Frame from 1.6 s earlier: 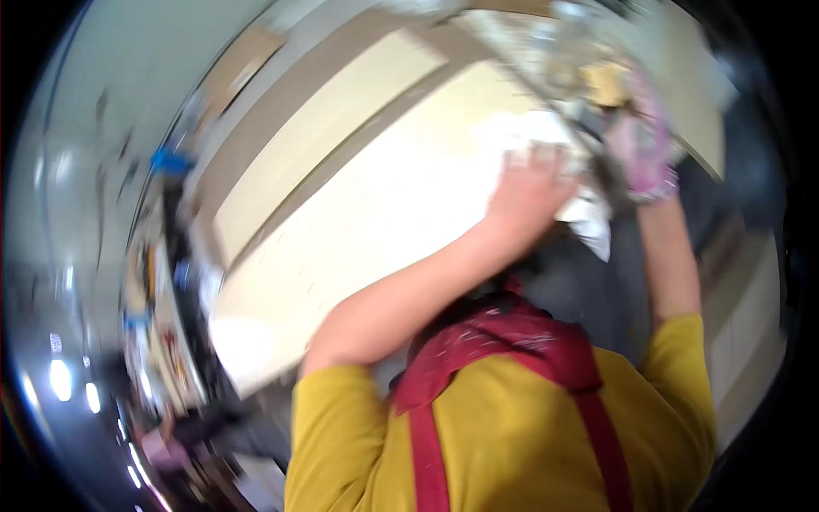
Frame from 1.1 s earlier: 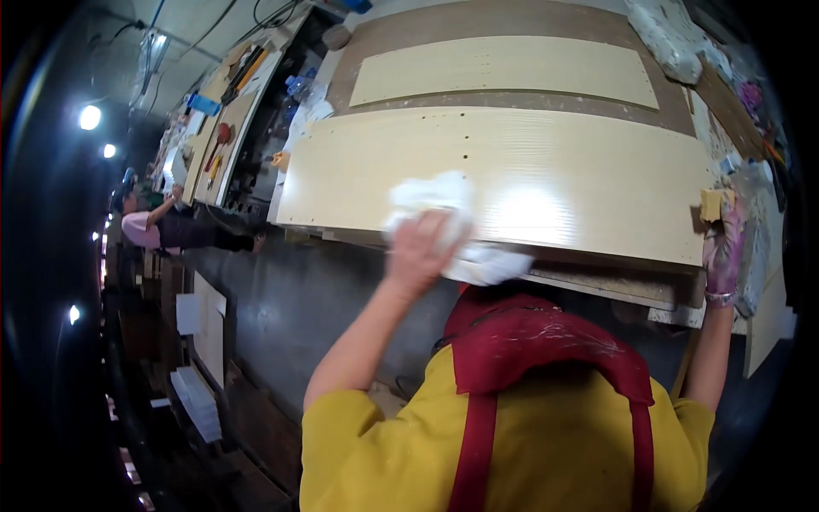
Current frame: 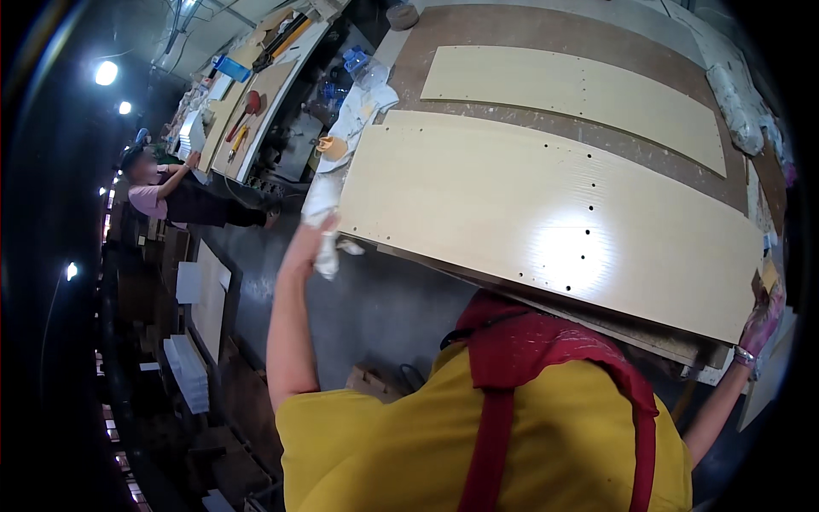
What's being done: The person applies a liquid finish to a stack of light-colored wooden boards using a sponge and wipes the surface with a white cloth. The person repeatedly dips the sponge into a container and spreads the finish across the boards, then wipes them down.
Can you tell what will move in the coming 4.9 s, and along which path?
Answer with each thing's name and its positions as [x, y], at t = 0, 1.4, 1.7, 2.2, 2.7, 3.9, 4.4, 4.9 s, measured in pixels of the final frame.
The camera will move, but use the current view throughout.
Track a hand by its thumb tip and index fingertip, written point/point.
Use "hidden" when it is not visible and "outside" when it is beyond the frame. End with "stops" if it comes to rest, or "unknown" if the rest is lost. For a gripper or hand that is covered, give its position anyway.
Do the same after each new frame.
white cloth: [326, 224] [329, 185] [351, 144] [322, 92] [299, 54] [354, 52] [377, 63] [373, 45]
yellow sponge: [767, 274] [759, 282] [755, 287] [758, 288] [761, 218] [741, 94] [711, 90] [733, 156]
light wooden board with drilled holes: [563, 211] [564, 221] [568, 214] [560, 201] [549, 178] [564, 81] [559, 89] [583, 93]
left hand: [334, 213]/[336, 210] [347, 166]/[343, 167] [367, 128]/[358, 117] [338, 86]/[339, 87] [294, 40]/[300, 46] [359, 35]/[362, 40] [383, 48]/[377, 54] [369, 27]/[369, 32]
right hand: [775, 292]/[776, 277] [771, 298]/[772, 285] [767, 292]/[769, 281] [767, 290]/[769, 279] [772, 218]/[769, 207] [750, 96]/[747, 92] [723, 86]/[717, 84] [746, 148]/[739, 142]

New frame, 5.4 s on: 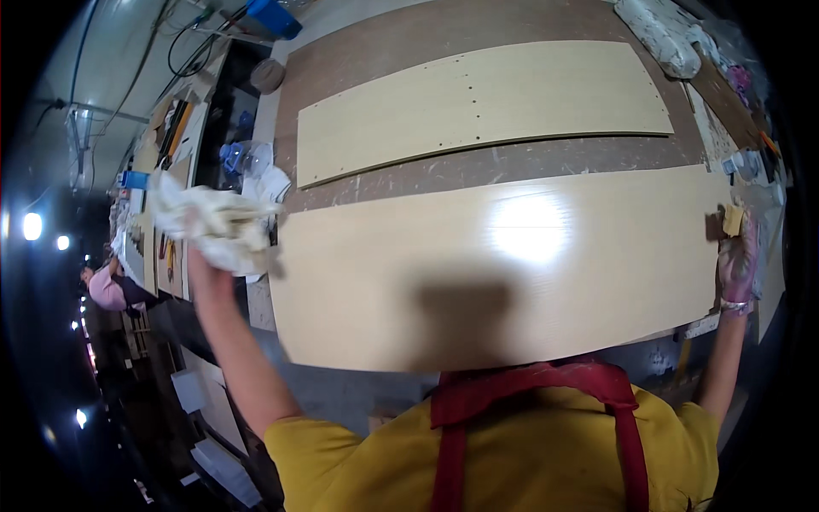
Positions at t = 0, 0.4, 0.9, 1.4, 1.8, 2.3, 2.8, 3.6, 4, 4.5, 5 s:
white cloth: [220, 224] [507, 148] [544, 195] [710, 358] [640, 180] [651, 182] [649, 179] [642, 174] stops
yellow sponge: [731, 220] [719, 209] [751, 224] [749, 188] [734, 170] [732, 170] [727, 162] [732, 183] [740, 188] [740, 280] [750, 297]
light wooden board with drilled holes: [505, 271] [505, 271] [585, 244] [655, 259] [642, 247] [653, 248] [652, 247] [644, 246] stops
left hand: [189, 209]/[212, 193] [521, 192]/[498, 161] [548, 223]/[534, 187] [692, 350]/[713, 337] [647, 191]/[638, 162] [657, 193]/[649, 165] [654, 193]/[647, 161] [646, 187]/[639, 160] [646, 184]/[641, 155] stops
right hand: [747, 227]/[741, 203] [735, 218]/[729, 193] [763, 230]/[758, 219] [760, 192]/[755, 180] [739, 172]/[737, 151] [735, 170]/[732, 145] [728, 162]/[727, 141] [733, 181]/[733, 162] [742, 185]/[744, 167] [741, 280]/[741, 258] [750, 296]/[761, 278]

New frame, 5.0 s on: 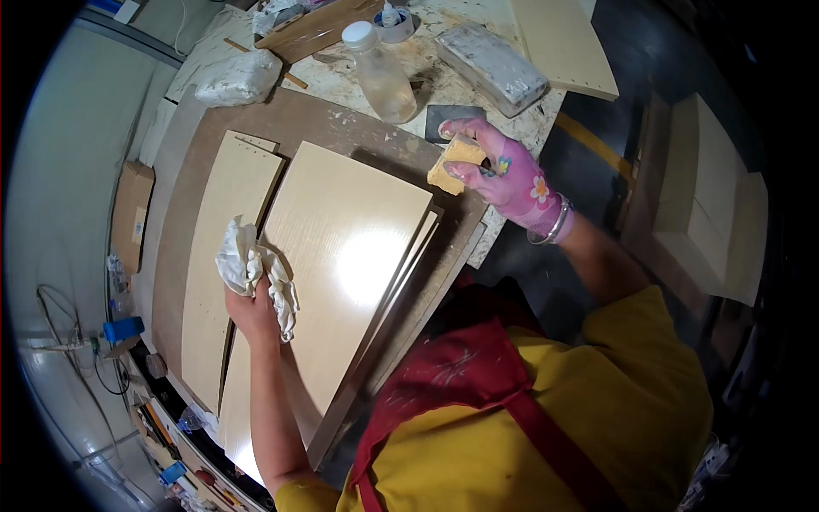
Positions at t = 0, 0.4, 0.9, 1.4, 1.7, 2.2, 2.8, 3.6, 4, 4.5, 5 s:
white cloth: [253, 269] [252, 265] [257, 262] [239, 382] [236, 401] [234, 400] [236, 440] [238, 437] [293, 460] [299, 458] [291, 455]
yellow sponge: [456, 165] [420, 258] [377, 319] [407, 280] [329, 419] [316, 427] [310, 459] [287, 488] [215, 468] [282, 502] [284, 498]
light wooden board with drilled holes: [314, 294] [310, 297] [304, 310] [298, 336] [301, 340] [291, 368] [271, 427] [261, 455] [257, 462] [256, 458] [252, 453]
left hand: [259, 272]/[246, 259] [258, 267]/[247, 254] [260, 263]/[249, 247] [231, 400]/[222, 380] [237, 420]/[225, 403] [235, 415]/[225, 401] [236, 444]/[225, 435] [240, 440]/[227, 433] [292, 453]/[272, 449] [285, 451]/[278, 444] [291, 455]/[278, 448]
right hand: [452, 167]/[446, 127] [418, 273]/[411, 243] [385, 323]/[369, 312] [399, 282]/[410, 250] [330, 425]/[318, 415] [327, 432]/[313, 431] [308, 462]/[305, 451] [280, 490]/[273, 478] [214, 475]/[201, 457] [283, 501]/[284, 508] [283, 496]/[288, 502]

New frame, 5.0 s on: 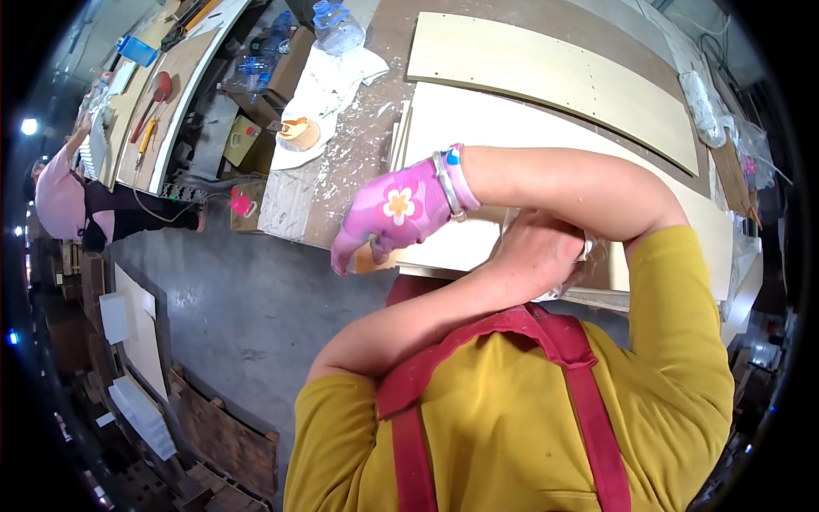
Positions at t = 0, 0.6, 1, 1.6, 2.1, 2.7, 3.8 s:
white cloth: [569, 262] [574, 238] [509, 220] [505, 226] [468, 197] [414, 162] [682, 163]
yellow sponge: [370, 259] [389, 102] [419, 61] [498, 92] hidden hidden [728, 280]
light wooden board with drilled holes: [582, 205] [580, 216] [575, 217] [583, 218] [560, 205] [527, 189] [595, 214]
left hand: [569, 263]/[580, 242] [561, 264]/[562, 239] [501, 249]/[501, 205] [491, 253]/[495, 210] [460, 219]/[453, 166] [419, 169]/[402, 140] [678, 163]/[676, 156]
right hand: [385, 256]/[351, 267] [405, 103]/[371, 101] [421, 82]/[420, 51] [502, 112]/[503, 74] [585, 129]/[585, 115] [715, 202]/[717, 196] [726, 288]/[723, 278]

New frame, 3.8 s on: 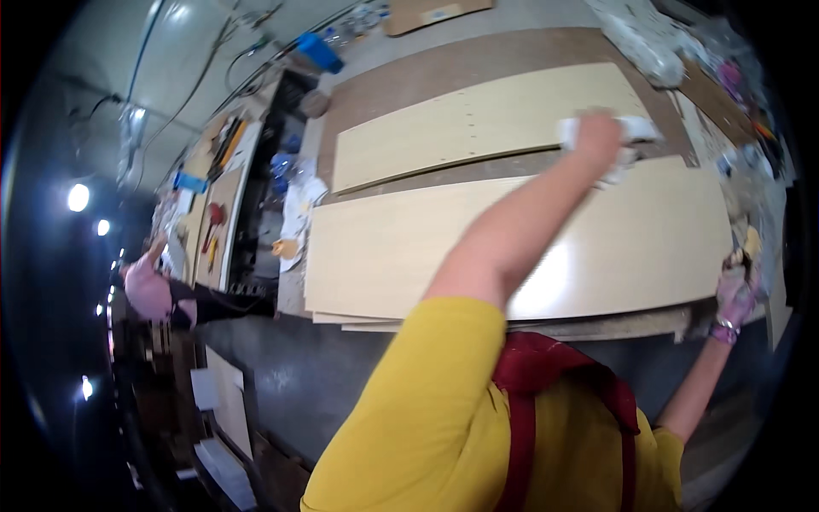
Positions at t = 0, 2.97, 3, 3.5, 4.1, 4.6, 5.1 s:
white cloth: [614, 138] [270, 265] [286, 252] [369, 252] [333, 247] stops
yellow sponge: [751, 243] [746, 219] [733, 214] [447, 164] [278, 235] [282, 233] [273, 238]
light wooden board with drilled holes: [518, 250] [500, 251] [500, 251] [420, 248] [387, 248] stops
left hand: [608, 142]/[603, 136] [263, 257]/[264, 254] [278, 238]/[280, 235] [399, 293]/[391, 253] [279, 248]/[275, 248] [275, 251]/[273, 250] [260, 245]/[262, 248]
right hand: [752, 257]/[744, 246] [761, 235]/[752, 212] [749, 223]/[738, 200] [442, 131]/[439, 122] [273, 224]/[276, 226] [278, 226]/[283, 227] [273, 242]/[276, 229]

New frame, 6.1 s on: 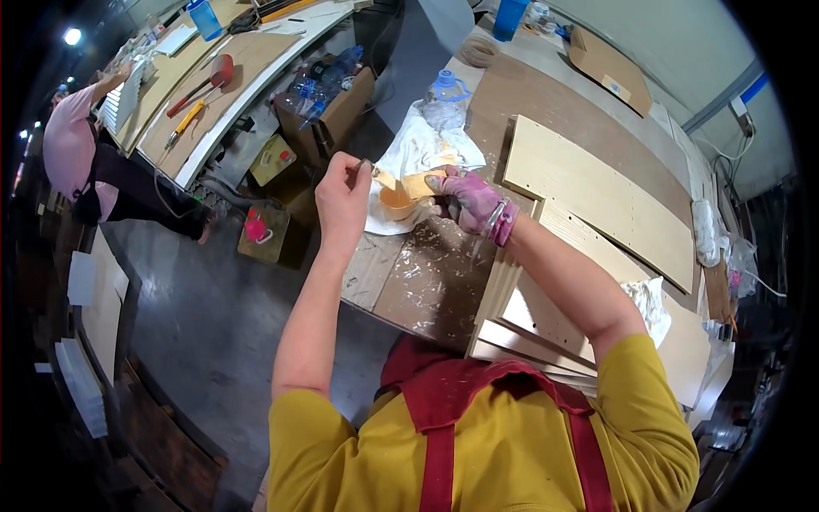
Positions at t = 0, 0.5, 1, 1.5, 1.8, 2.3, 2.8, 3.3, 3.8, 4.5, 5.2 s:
white cloth: [644, 310] [644, 310] [644, 310] [644, 310] [644, 310] [644, 310] [644, 310] [644, 310] [644, 310] [638, 317] [594, 318]
yellow sponge: [421, 184] [426, 172] [411, 187] [430, 169] [416, 182] [440, 177] [419, 188] [432, 151] [535, 169] [660, 231] [553, 180]
light wooden board with drilled holes: [612, 305] [612, 305] [612, 305] [612, 305] [612, 305] [612, 305] [612, 305] [612, 305] [612, 305] [626, 324] [628, 320]
small flat stirring blade: [383, 178] [392, 189] [386, 184] [389, 186] [390, 191] [392, 200] [382, 184] [393, 191] [391, 187] [395, 193] [395, 193]
left hand: [367, 165]/[358, 172] [387, 182]/[377, 186] [378, 177]/[369, 181] [381, 180]/[371, 184] [386, 190]/[381, 184] [385, 175]/[376, 178] [369, 179]/[362, 182] [379, 184]/[372, 187] [388, 180]/[378, 170] [609, 339]/[628, 314] [574, 338]/[595, 315]
right hand: [427, 175]/[427, 177] [432, 162]/[431, 165] [415, 176]/[418, 176] [440, 159]/[431, 162] [426, 171]/[422, 170] [442, 172]/[439, 168] [422, 178]/[424, 179] [442, 144]/[437, 144] [557, 163]/[523, 148] [673, 230]/[661, 218] [554, 178]/[556, 161]

